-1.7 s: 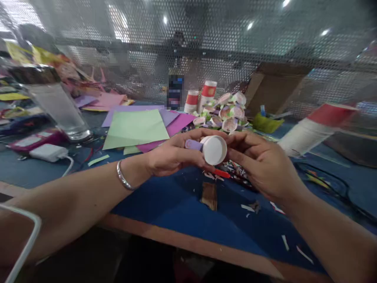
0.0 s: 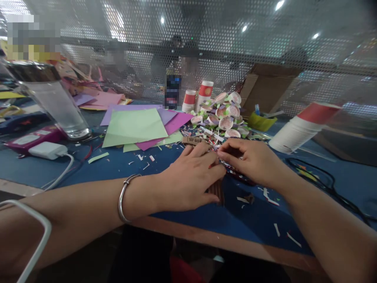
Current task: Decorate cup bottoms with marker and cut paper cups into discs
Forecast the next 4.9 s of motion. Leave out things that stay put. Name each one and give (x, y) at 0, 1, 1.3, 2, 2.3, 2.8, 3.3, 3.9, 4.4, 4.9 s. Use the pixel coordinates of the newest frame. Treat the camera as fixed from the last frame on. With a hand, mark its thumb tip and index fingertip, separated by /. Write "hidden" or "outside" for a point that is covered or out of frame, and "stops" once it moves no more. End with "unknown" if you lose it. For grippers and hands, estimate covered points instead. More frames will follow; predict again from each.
orange marker: (208, 165) (208, 165) (208, 165) (208, 165) (208, 165) (208, 165) (208, 165) (200, 160) (204, 162) (222, 146)
brown cardboard piece: (217, 191) (193, 137) (209, 145) (204, 134) (193, 143) (182, 152) stops
dark thread snips: hidden (234, 151) (225, 150) (231, 142) (253, 137) hidden hidden hidden hidden hidden
left hand: (219, 201)/(216, 182) (198, 130)/(196, 131) (217, 138)/(214, 141) (211, 124)/(207, 127) (188, 126)/(177, 136) (174, 127)/(177, 128) (187, 125)/(178, 134) (187, 128)/(190, 128) (199, 159)/(199, 154) (204, 145)/(206, 143)
right hand: (217, 155)/(219, 158) (234, 146)/(238, 148) (226, 145)/(229, 145) (227, 132)/(229, 139) (247, 121)/(251, 129) (219, 148)/(225, 154) (219, 155)/(225, 156) (208, 160)/(204, 161) (207, 160)/(211, 163) (219, 146)/(215, 143)

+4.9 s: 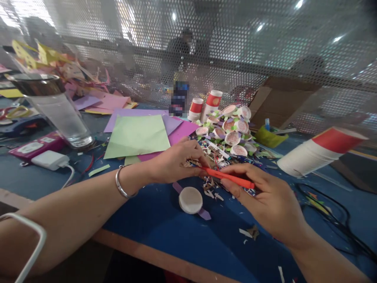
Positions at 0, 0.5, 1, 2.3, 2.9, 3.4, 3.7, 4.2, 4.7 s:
orange marker: (229, 178) (252, 186) hidden (216, 199) (221, 200) (223, 202) (223, 205) (214, 202) (215, 197)
left hand: (208, 174)/(210, 171) (200, 147)/(201, 144) (189, 173)/(192, 166) (185, 209)/(194, 188) (185, 210)/(193, 187) (185, 213)/(193, 188) stops
right hand: (225, 179)/(220, 174) (241, 181)/(239, 178) unknown

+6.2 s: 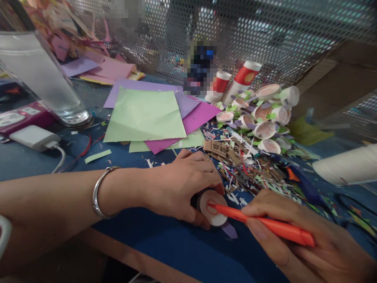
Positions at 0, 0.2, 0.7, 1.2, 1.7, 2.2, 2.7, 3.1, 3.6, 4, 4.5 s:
orange marker: (262, 222) (261, 222) (274, 233) (280, 224) (295, 226) (291, 226) (291, 229) (292, 232) (284, 232) (271, 229) (264, 223)
left hand: (208, 229)/(222, 197) (208, 230)/(221, 197) (209, 232)/(223, 198) (207, 234)/(226, 202) (215, 176)/(229, 171) (206, 166)/(212, 164) (206, 169)/(211, 166) (211, 173)/(213, 172) (223, 178)/(219, 182) (230, 205)/(228, 182) (216, 237)/(224, 201)
right hand: (252, 217)/(245, 216) (249, 217)/(244, 217) (262, 225)/(258, 231) (268, 213)/(263, 219) (283, 213)/(278, 219) (282, 214)/(279, 221) (284, 217)/(278, 224) (278, 218)/(276, 225) (273, 219)/(273, 226) (260, 217)/(256, 224) (256, 216)/(251, 222)

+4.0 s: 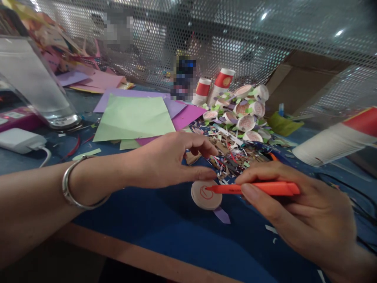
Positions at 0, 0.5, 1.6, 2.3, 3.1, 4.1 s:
orange marker: (253, 189) (248, 187) (259, 194) (256, 192) (255, 195) (255, 196)
left hand: (216, 176)/(215, 160) (208, 213)/(214, 181) stops
right hand: (244, 183)/(240, 186) (241, 184)/(236, 187) (248, 186)/(244, 192) (244, 186)/(240, 190) (245, 191)/(239, 195) (244, 189)/(240, 194)

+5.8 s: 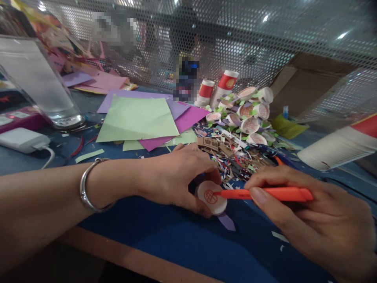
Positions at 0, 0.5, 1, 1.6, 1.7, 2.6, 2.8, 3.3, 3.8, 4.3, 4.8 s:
orange marker: (264, 194) (265, 201) (271, 202) (263, 190) (263, 189) (252, 189) (257, 196) (251, 198) (254, 198) (259, 205) (258, 207)
left hand: (211, 219)/(218, 187) (210, 218)/(218, 186) (211, 217)/(217, 186) (209, 217)/(212, 181) (209, 216)/(211, 181) (208, 215)/(217, 174) (213, 218)/(217, 174) (213, 218)/(217, 174) stops
right hand: (254, 187)/(249, 192) (253, 193)/(249, 198) (255, 193)/(252, 199) (251, 183)/(250, 188) (249, 181)/(248, 186) (245, 188)/(238, 185) (248, 191)/(241, 192) (241, 199)/(232, 194) (243, 195)/(235, 195) (245, 202)/(238, 205) (244, 204)/(237, 210)

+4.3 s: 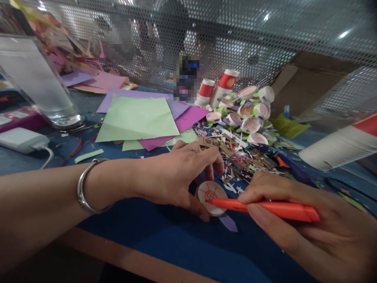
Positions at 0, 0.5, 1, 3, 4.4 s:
orange marker: (263, 208) (262, 210) (266, 203) (306, 202) (262, 188)
left hand: (211, 220)/(218, 177) (211, 217)/(220, 178) (212, 222)/(218, 179) (210, 214)/(222, 182) (208, 211)/(221, 176)
right hand: (248, 205)/(241, 208) (247, 207)/(240, 213) (252, 196)/(246, 202) (278, 192)/(273, 197) (251, 183)/(246, 186)

